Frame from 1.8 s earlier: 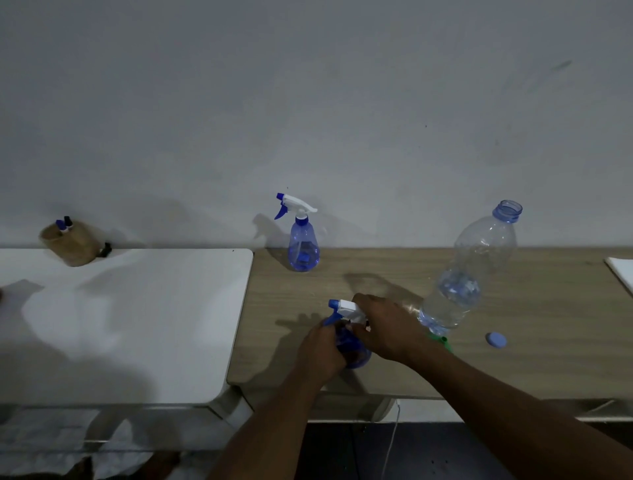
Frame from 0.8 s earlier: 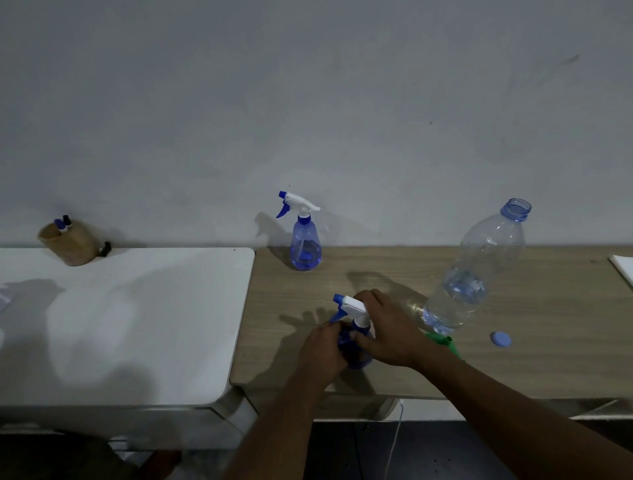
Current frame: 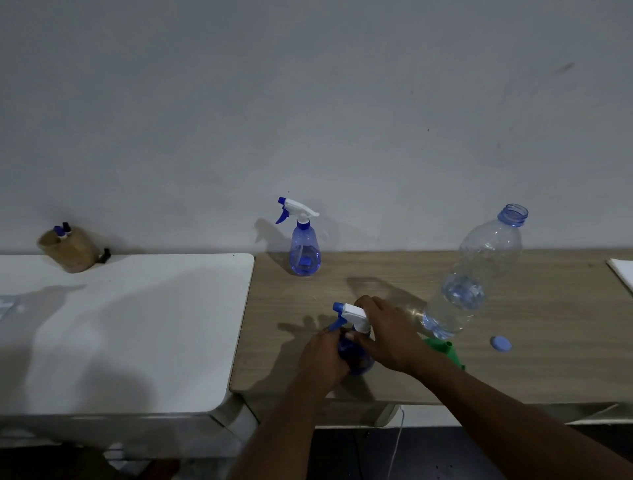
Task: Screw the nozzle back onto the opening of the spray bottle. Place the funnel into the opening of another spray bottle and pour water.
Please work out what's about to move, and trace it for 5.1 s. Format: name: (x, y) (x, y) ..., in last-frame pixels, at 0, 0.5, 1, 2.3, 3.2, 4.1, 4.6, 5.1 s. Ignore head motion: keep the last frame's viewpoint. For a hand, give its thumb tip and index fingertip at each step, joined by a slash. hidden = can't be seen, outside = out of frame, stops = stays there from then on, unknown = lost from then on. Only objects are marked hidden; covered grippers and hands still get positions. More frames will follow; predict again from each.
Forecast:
white and blue spray nozzle: (353, 316) (355, 317) (369, 270) (371, 313) (388, 333) (388, 333) hidden hidden
green plastic funnel: (443, 350) (443, 350) (443, 350) (443, 350) (414, 370) (362, 317) stops
left hand: (349, 358)/(350, 341) (352, 358)/(351, 341) (365, 362)/(353, 333) (366, 363)/(350, 337) stops
right hand: (348, 334)/(353, 309) (351, 342)/(352, 310) (373, 288)/(374, 277) (383, 316)/(376, 303) (412, 380)/(402, 341) (361, 342)/(376, 311) (421, 313)/(462, 295) (444, 264)/(478, 258)

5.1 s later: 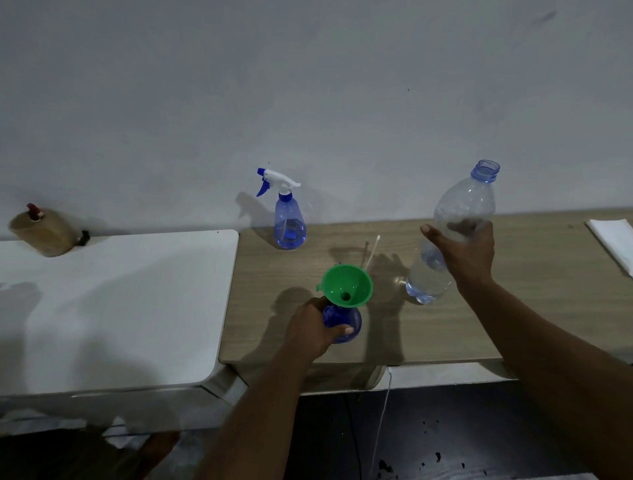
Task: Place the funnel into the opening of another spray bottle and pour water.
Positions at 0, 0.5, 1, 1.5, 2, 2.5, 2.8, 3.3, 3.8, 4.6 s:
large clear water bottle: (453, 236) (433, 264) (459, 308) (477, 317) (473, 309) (475, 308) (474, 308) (474, 310) (445, 264) (431, 239)
right hand: (424, 227)/(458, 220) (415, 263)/(425, 230) (432, 310)/(421, 275) (443, 321)/(425, 286) (445, 314)/(424, 272) (444, 312)/(425, 271) (443, 311)/(424, 271) (439, 313)/(422, 272) (424, 270)/(434, 233) (418, 250)/(466, 232)

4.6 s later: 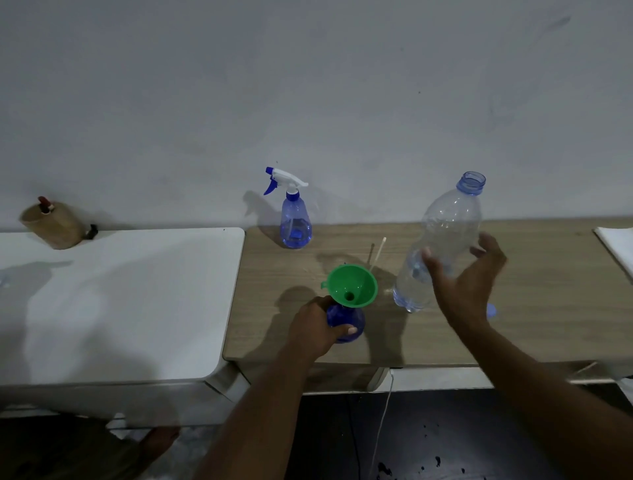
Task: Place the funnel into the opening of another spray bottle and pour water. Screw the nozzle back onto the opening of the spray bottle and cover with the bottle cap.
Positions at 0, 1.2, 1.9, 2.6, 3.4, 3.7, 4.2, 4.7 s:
round dark blue spray bottle: (346, 322) (344, 317) (339, 316) (336, 315) (337, 316) (336, 316) (331, 319) (332, 320)
white and blue spray nozzle: hidden (353, 285) (353, 285) (351, 281) (360, 229) (356, 226) (328, 283) (332, 278)
green plastic funnel: (351, 286) (388, 314) (382, 328) (369, 328) stops
left hand: (356, 332)/(341, 304) (356, 330)/(339, 305) (348, 327)/(334, 305) (346, 326)/(330, 306) (344, 326)/(328, 301) (345, 327)/(329, 301) (335, 326)/(327, 307) (333, 324)/(330, 310)
right hand: (425, 252)/(474, 236) (375, 332)/(395, 306) (375, 313)/(390, 295) (352, 297)/(357, 277) (351, 260)/(358, 243) (350, 259)/(356, 238) (328, 303)/(336, 291) (320, 304)/(337, 281)

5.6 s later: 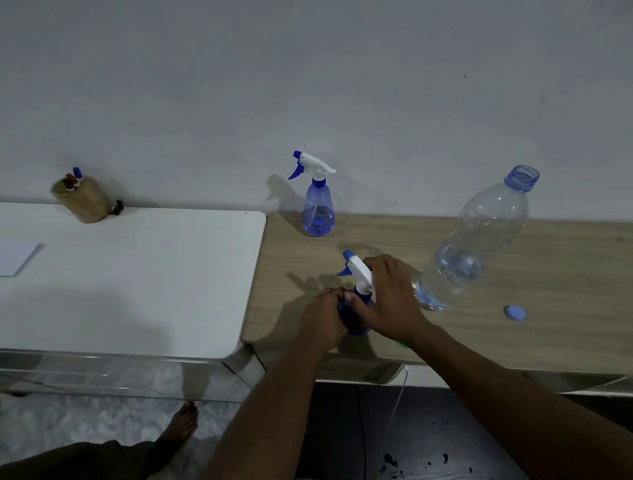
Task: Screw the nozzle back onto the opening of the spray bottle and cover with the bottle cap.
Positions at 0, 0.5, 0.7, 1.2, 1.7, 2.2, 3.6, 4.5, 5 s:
round dark blue spray bottle: (353, 313) (355, 315) (355, 315) (365, 344) (430, 462) outside (365, 232) (360, 220) (364, 221)
white and blue spray nozzle: (358, 268) (360, 273) (361, 273) (394, 286) (440, 379) (470, 399) (362, 185) (362, 181) (367, 182)
left hand: (352, 319)/(351, 302) (353, 321)/(352, 303) (354, 322)/(352, 302) (383, 355)/(367, 325) outside/(430, 452) outside/(453, 474) (376, 252)/(356, 221) (374, 254)/(359, 217) (384, 297)/(364, 264)
right hand: (345, 296)/(362, 272) (346, 296)/(367, 276) (354, 298)/(366, 282) (376, 300)/(394, 306) (420, 369)/(408, 388) (452, 382)/(433, 407) (362, 187)/(367, 190) (371, 194)/(375, 175) (419, 283)/(415, 280)

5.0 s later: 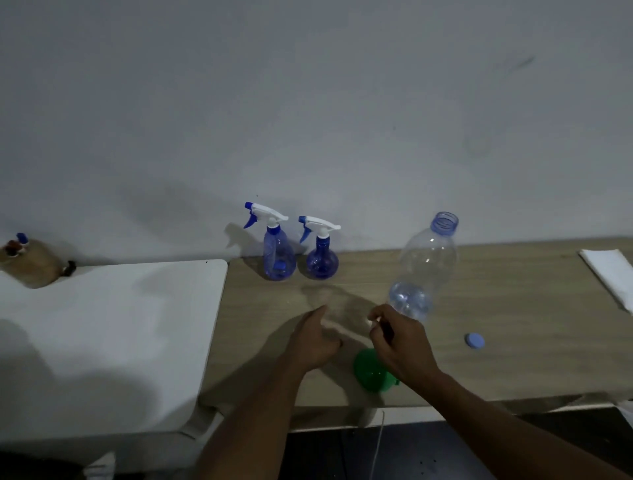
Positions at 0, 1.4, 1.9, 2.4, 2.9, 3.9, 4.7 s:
green plastic funnel: (374, 370) (374, 370) (374, 370) (374, 370) (374, 370) (372, 366) (367, 310)
large clear water bottle: (422, 270) (444, 290) (442, 290) (445, 291) (446, 293) (472, 302) (451, 268)
light blue bottle cap: (475, 340) (506, 206) (480, 223) (487, 224) (492, 232) (479, 234) (472, 198)
left hand: (344, 340)/(324, 306) (476, 313)/(430, 280) (468, 312)/(423, 279) (471, 311)/(428, 285) (471, 316)/(432, 289) (394, 380)/(379, 344) (371, 297)/(364, 295)
right hand: (373, 325)/(368, 323) (515, 210)/(498, 199) (455, 228)/(496, 223) (464, 216)/(514, 231) (475, 238)/(485, 231) (466, 249)/(461, 249) (457, 199)/(461, 220)

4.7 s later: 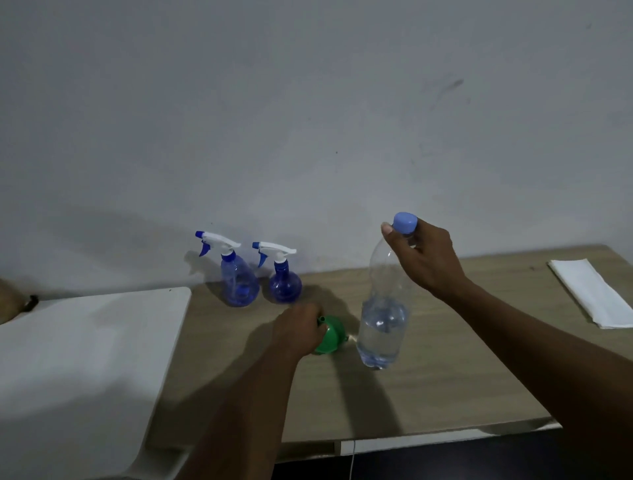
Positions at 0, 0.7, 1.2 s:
green plastic funnel: (329, 335) (334, 277) (335, 276)
large clear water bottle: (388, 295) (381, 230) (383, 234)
light blue bottle cap: (405, 223) (401, 178) (401, 179)
left hand: (325, 323)/(320, 321) (327, 271)/(328, 271) (335, 276)/(330, 267)
right hand: (388, 225)/(396, 244) (386, 183)/(389, 185) (384, 189)/(392, 186)

